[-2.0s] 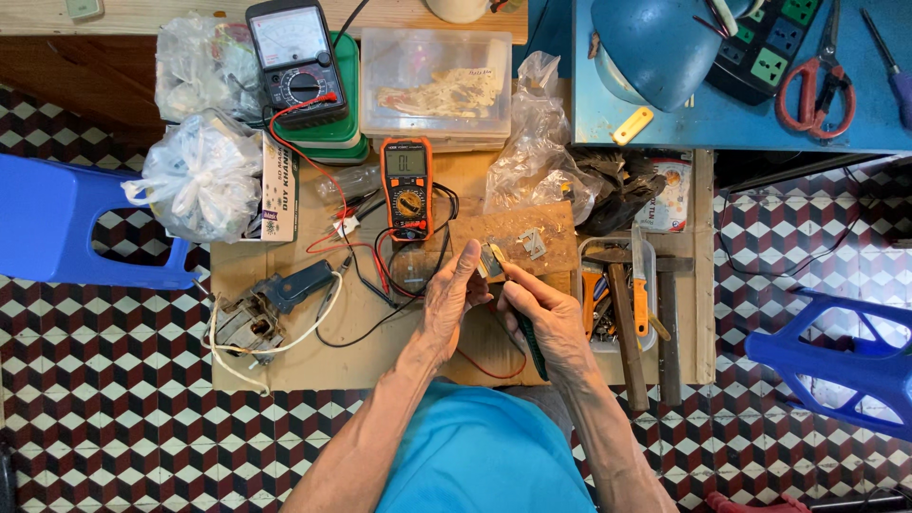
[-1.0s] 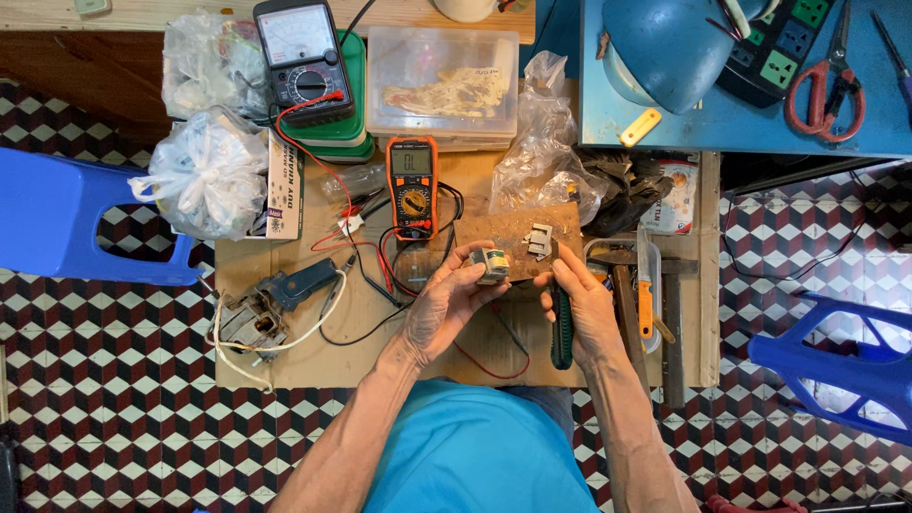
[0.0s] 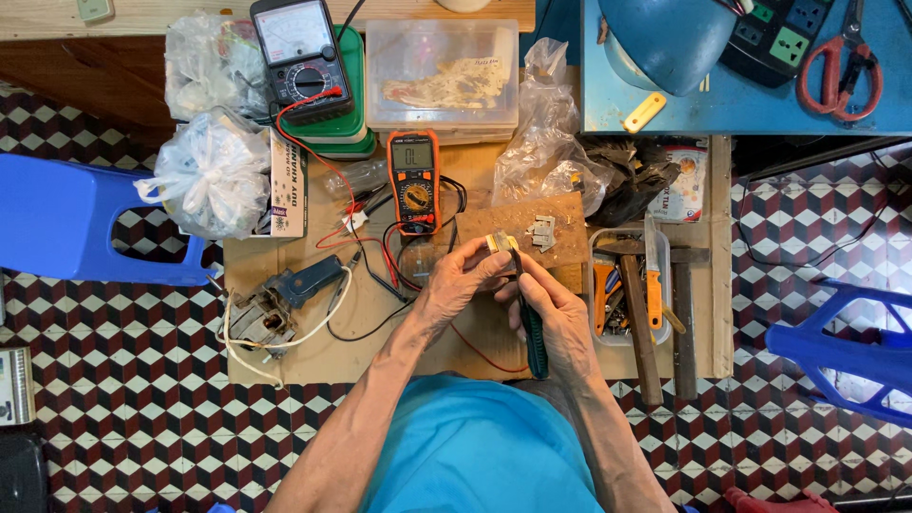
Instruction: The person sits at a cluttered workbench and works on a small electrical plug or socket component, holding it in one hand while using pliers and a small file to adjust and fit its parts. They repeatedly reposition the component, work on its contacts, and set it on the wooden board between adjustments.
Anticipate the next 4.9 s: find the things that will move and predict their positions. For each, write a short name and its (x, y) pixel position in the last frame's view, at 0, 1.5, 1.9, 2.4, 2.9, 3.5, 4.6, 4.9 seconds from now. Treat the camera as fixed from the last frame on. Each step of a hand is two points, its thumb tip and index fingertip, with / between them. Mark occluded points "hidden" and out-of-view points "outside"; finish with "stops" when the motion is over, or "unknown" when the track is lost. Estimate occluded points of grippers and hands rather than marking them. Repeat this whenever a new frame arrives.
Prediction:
green-handled utility knife: (532, 325) (529, 325) (524, 325) (538, 328) (557, 315) (516, 299) stops
left hand: (501, 258)/(505, 244) (499, 266)/(499, 234) (501, 264)/(497, 233) (509, 272)/(501, 238) (494, 266)/(487, 239) (490, 271)/(489, 241) (495, 282)/(489, 247) (496, 283)/(491, 249)
right hand: (529, 281)/(517, 253) (523, 278)/(513, 255) (523, 275)/(512, 255) (529, 281)/(519, 262) (560, 262)/(546, 247) (509, 295)/(515, 257) (514, 302)/(516, 268) (515, 303)/(517, 269)

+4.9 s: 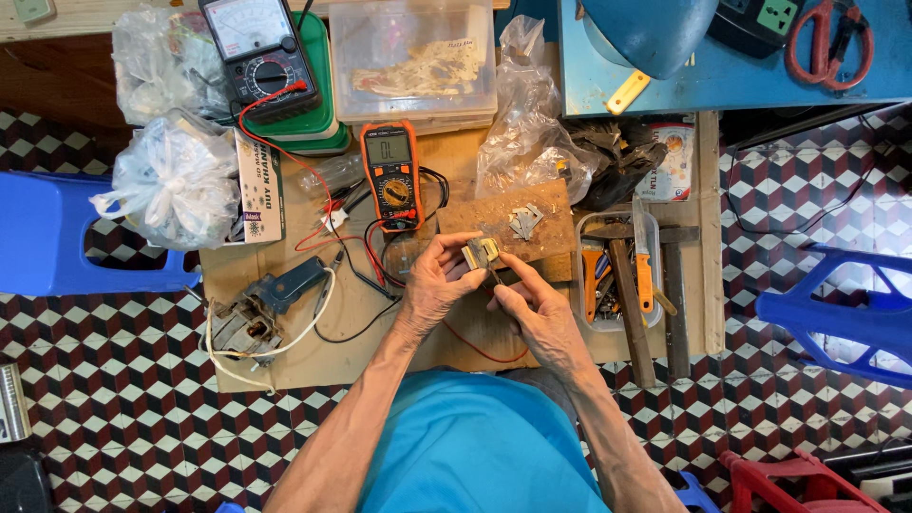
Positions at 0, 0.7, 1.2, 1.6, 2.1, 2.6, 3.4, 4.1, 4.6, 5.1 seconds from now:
green-handled utility knife: (502, 291) (493, 290) hidden hidden hidden hidden (534, 295) (531, 292) (514, 313) (512, 321)
left hand: (482, 273)/(475, 238) (467, 266)/(469, 239) (456, 254)/(481, 249) (452, 251)/(472, 254) (453, 246)/(468, 252) (454, 236)/(472, 252) (457, 235)/(472, 246) (470, 244)/(483, 242) (449, 238)/(468, 230) (462, 251)/(475, 228)
right hand: (502, 293)/(503, 257) (491, 291)/(491, 252) (489, 292)/(491, 250) (493, 289)/(489, 251) (487, 282)/(486, 250) (490, 293)/(488, 253) (512, 263)/(506, 245) (502, 259)/(501, 253) (511, 282)/(500, 248) (502, 287)/(489, 256)

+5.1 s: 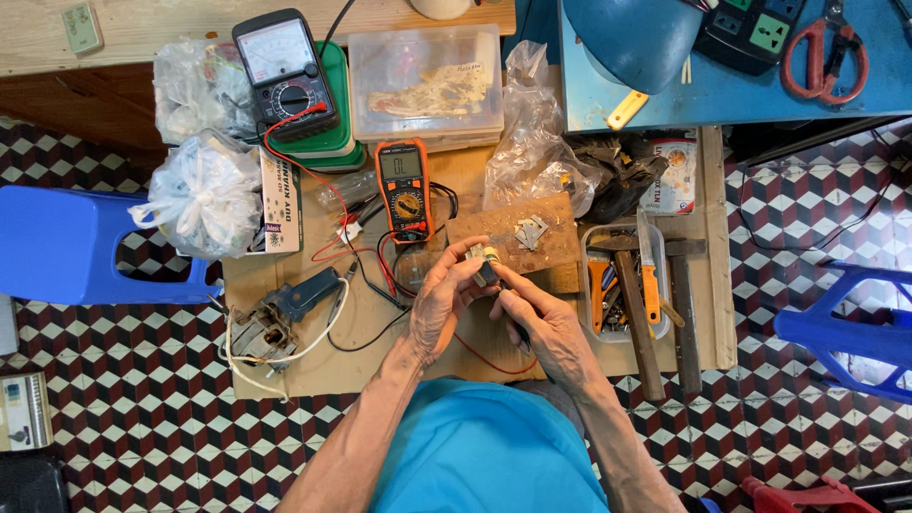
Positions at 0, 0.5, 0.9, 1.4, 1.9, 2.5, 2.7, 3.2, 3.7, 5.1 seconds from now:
small yellow-taped transformer: (483, 262) (482, 260) (480, 263) (478, 262) (472, 252) (478, 244) (483, 244) (480, 251) stops
green-handled utility knife: (519, 326) (524, 332) (522, 337) (536, 343) (570, 342) (603, 266) (611, 288) stops
red multimeter probe: hidden hidden hidden hidden (502, 313) (502, 313) (502, 313) (519, 315) (535, 318) (696, 294)
left hand: (472, 262)/(484, 240) (475, 265)/(484, 241) (476, 270)/(481, 242) (498, 273)/(479, 243) (490, 272)/(467, 228) (488, 258)/(473, 227) (500, 268)/(455, 219) (498, 266)/(468, 235) (455, 272)/(425, 229) (357, 310)/(352, 313)
right hand: (511, 298)/(498, 268) (512, 299)/(501, 269) (511, 302)/(498, 273) (527, 292)/(512, 272) (559, 302)/(563, 280) (609, 282)/(612, 279) (577, 307)/(577, 311) (497, 324)/(508, 294) (534, 332)/(532, 325) (718, 313)/(691, 302)

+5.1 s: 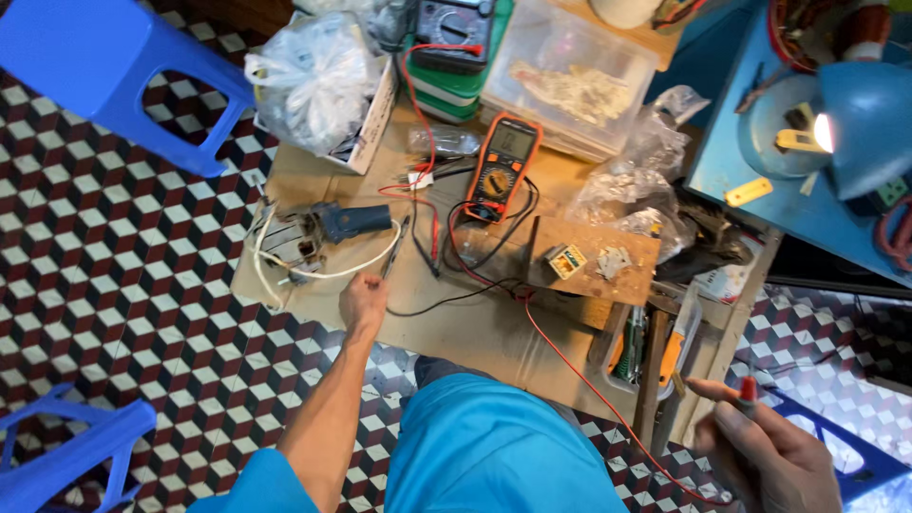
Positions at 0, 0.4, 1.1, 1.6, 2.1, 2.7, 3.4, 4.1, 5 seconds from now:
red multimeter probe: (747, 398) (761, 437) (676, 394) (651, 424) (642, 370) (580, 303) (561, 314) (562, 314) (603, 307)
black multimeter probe: (392, 255) (406, 301) hidden hidden hidden (517, 282) (501, 298) (475, 245) (500, 259)
left hand: (391, 266)/(384, 268) (422, 304)/(383, 277) (485, 272)/(479, 261) (531, 276)/(538, 266) (506, 237)/(519, 222) (532, 281)/(540, 276) (525, 288)/(529, 291) (500, 228)/(487, 242) (519, 254)/(525, 240)
right hand: (735, 416)/(708, 394) (693, 401)/(654, 378) (618, 375)/(608, 335) (602, 402)/(609, 370) (601, 352)/(610, 322) (561, 308)/(548, 279) (541, 317)/(527, 290) (547, 321)/(534, 298) (583, 313)/(582, 288)

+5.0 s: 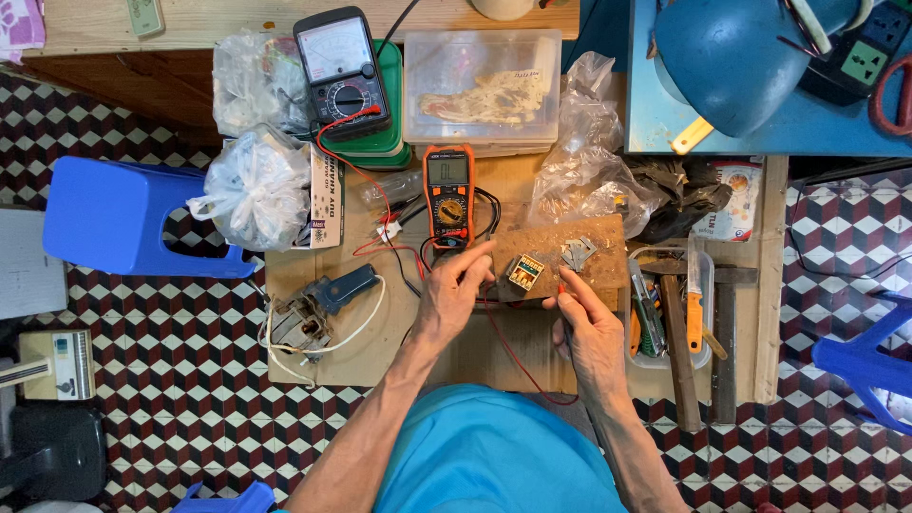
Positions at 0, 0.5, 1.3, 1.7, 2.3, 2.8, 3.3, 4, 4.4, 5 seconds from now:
red multimeter probe: (563, 292) (553, 293) (554, 293) (552, 295) (553, 294) (544, 287) (544, 289) (543, 288) (543, 287) (552, 287)
black multimeter probe: (467, 274) (486, 281) (489, 278) (492, 281) (498, 279) (498, 275) (497, 275) (502, 270) stops
left hand: (485, 262)/(491, 246) (505, 267)/(509, 260) (508, 268)/(505, 261) (510, 270)/(509, 263) (510, 271)/(513, 264) (507, 268)/(511, 258) (506, 267)/(510, 259) (514, 261)/(511, 255) stops
right hand: (566, 297)/(563, 272) (550, 279)/(547, 258) (551, 277)/(545, 262) (547, 281)/(542, 259) (547, 281)/(538, 258) (548, 282)/(538, 255) (545, 279)/(536, 255) stops

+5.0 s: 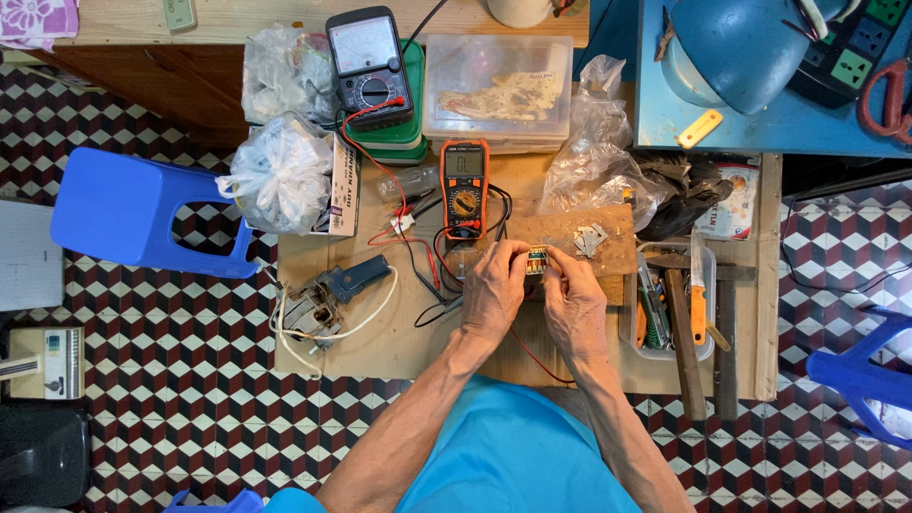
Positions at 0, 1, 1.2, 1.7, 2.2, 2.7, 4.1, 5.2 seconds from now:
black multimeter probe: (513, 262) (517, 260) (518, 260) (519, 257) (496, 287) (513, 282) stops
left hand: (524, 256)/(521, 252) (528, 257)/(524, 247) (528, 254)/(524, 244) (529, 253)/(524, 240) (510, 278)/(506, 273) (525, 275)/(524, 266) stops
right hand: (549, 271)/(550, 250) (546, 271)/(549, 250) (547, 270)/(550, 249) (548, 270)/(550, 249) (561, 291)/(558, 275) (556, 290)/(554, 271) stops

